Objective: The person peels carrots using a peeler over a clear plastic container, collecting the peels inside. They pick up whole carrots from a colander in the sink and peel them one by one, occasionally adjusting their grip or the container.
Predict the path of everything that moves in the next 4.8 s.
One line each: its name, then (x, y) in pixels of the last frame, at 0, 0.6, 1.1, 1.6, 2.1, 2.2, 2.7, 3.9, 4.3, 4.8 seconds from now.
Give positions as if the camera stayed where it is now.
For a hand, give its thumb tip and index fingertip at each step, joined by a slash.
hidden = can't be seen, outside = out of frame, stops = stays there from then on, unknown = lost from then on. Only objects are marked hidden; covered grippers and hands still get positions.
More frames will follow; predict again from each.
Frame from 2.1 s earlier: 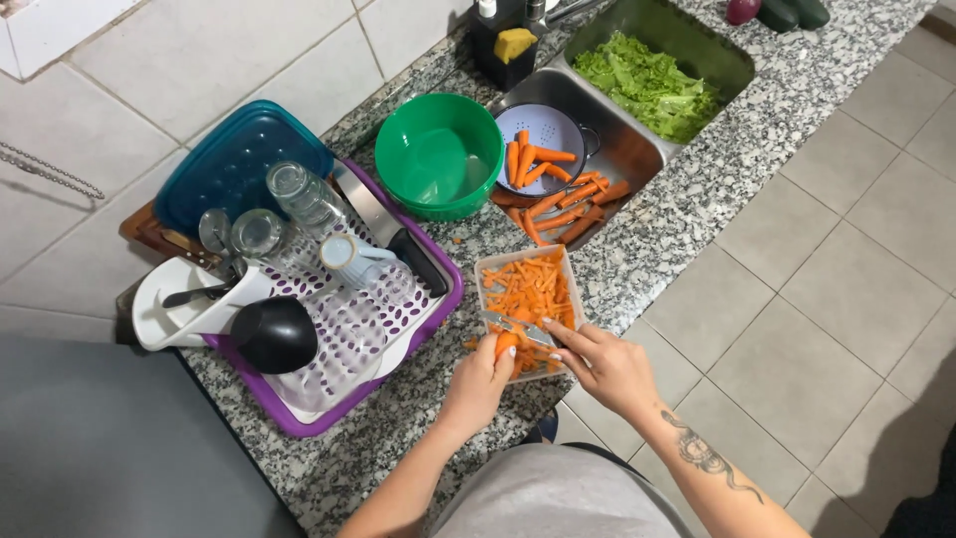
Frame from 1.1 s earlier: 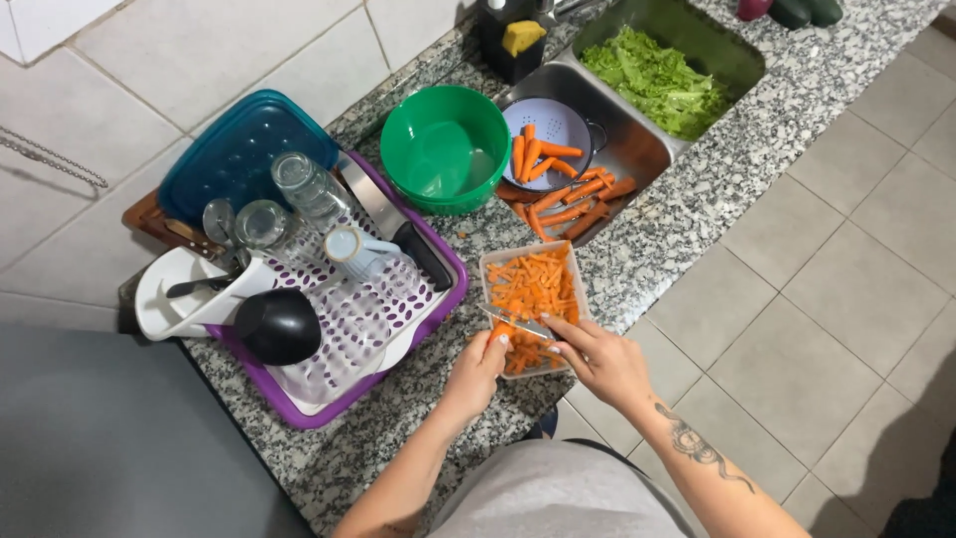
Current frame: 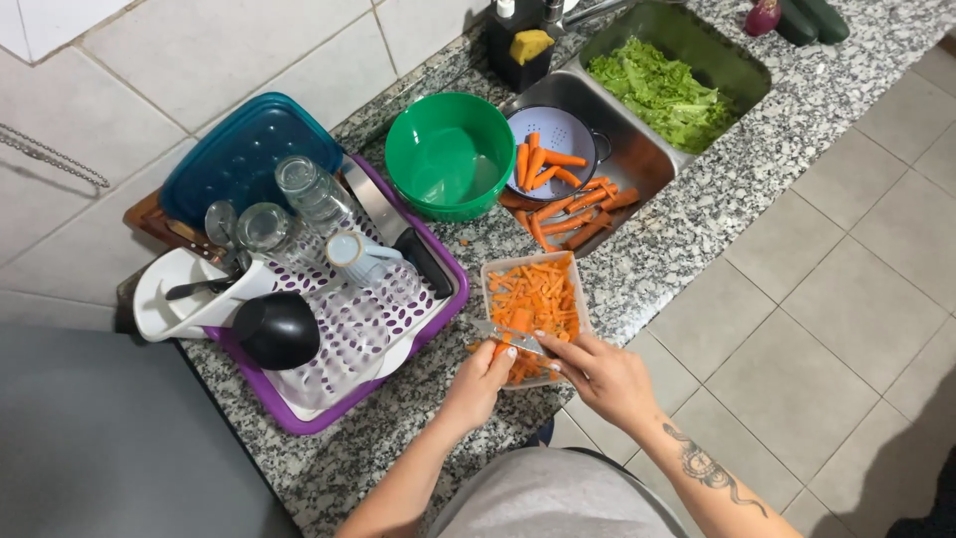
peeled carrot: (511, 338) (505, 346) (508, 352) (523, 353) (515, 354) (509, 345) (517, 349) (506, 347) (503, 350) (527, 358)
black-handled knife: (536, 348) (549, 336) (574, 311) (554, 320) (582, 309) (572, 319) (560, 316) (557, 330) (551, 326) (546, 306)
left hand: (510, 351)/(515, 364) (508, 358)/(511, 374) (505, 359)/(522, 373) (525, 366)/(529, 364) (516, 358)/(529, 370) (506, 355)/(521, 363) (516, 356)/(527, 359) (504, 357)/(525, 367) (499, 354)/(515, 374) (530, 370)/(540, 373)
right hand: (556, 362)/(543, 338) (562, 352)/(553, 331) (588, 328)/(581, 312) (546, 325)/(536, 316) (595, 328)/(590, 305) (588, 339)/(579, 316) (561, 323)/(547, 299) (583, 347)/(564, 318) (574, 341)/(557, 312) (536, 323)/(546, 344)

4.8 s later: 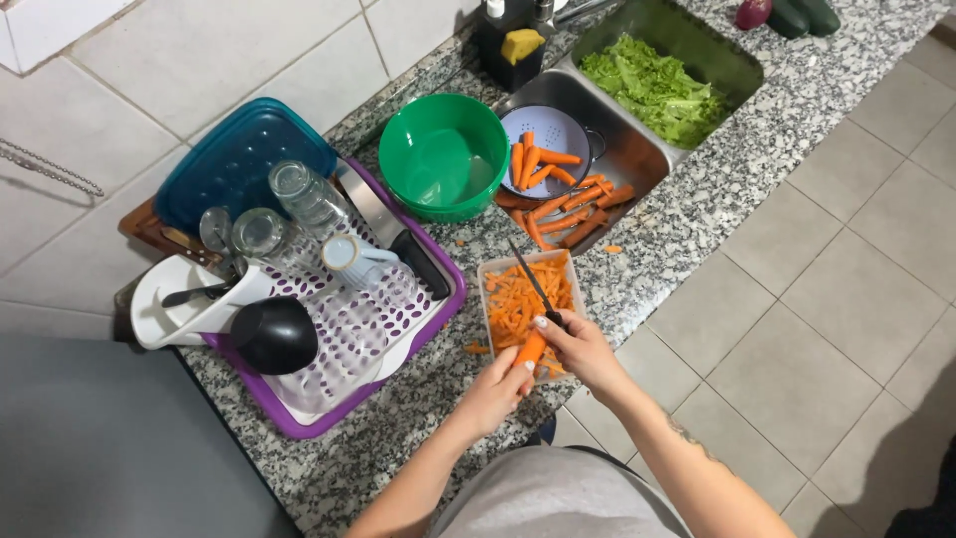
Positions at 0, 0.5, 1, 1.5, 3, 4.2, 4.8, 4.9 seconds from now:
peeled carrot: (527, 354) (509, 352) (503, 350) (498, 352) (502, 345) (519, 325) (573, 316) (576, 311)
black-handled knife: (545, 302) (543, 336) (539, 335) (538, 344) (558, 319) (637, 343) (606, 292) (610, 287)
left hand: (530, 366)/(540, 369) (509, 356)/(526, 364) (503, 353)/(514, 362) (505, 358)/(516, 361) (491, 345)/(508, 365) (519, 344)/(512, 328) (526, 334)/(524, 313) (509, 329)/(512, 309)
right hand: (536, 319)/(547, 340) (568, 353)/(553, 333) (559, 352)/(546, 331) (565, 360)/(545, 333) (578, 340)/(565, 314) (619, 362)/(639, 343) (594, 290)/(585, 314) (599, 281)/(587, 303)

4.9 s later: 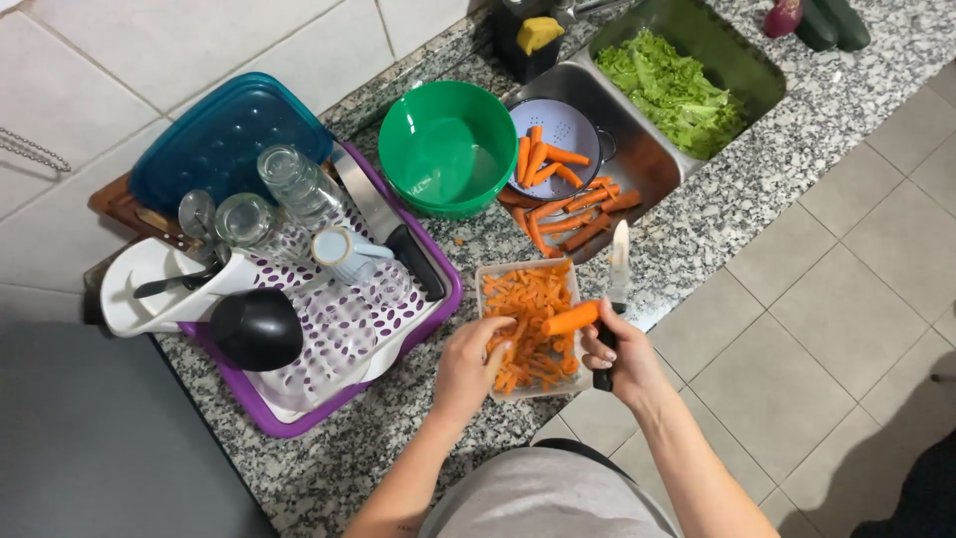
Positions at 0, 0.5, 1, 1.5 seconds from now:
peeled carrot: (572, 318) (573, 153) stops
black-handled knife: (614, 303) (653, 220) (678, 375) (732, 405)
clear plastic container of carrot peels: (532, 327) (532, 327) (629, 361) (704, 379)
left hand: (506, 340)/(510, 320) (453, 369)/(449, 347) (481, 355)/(480, 350) (607, 290)/(617, 280)
right hand: (603, 296)/(588, 318) (613, 232)/(625, 222) (672, 378)/(666, 366) (726, 409)/(718, 424)

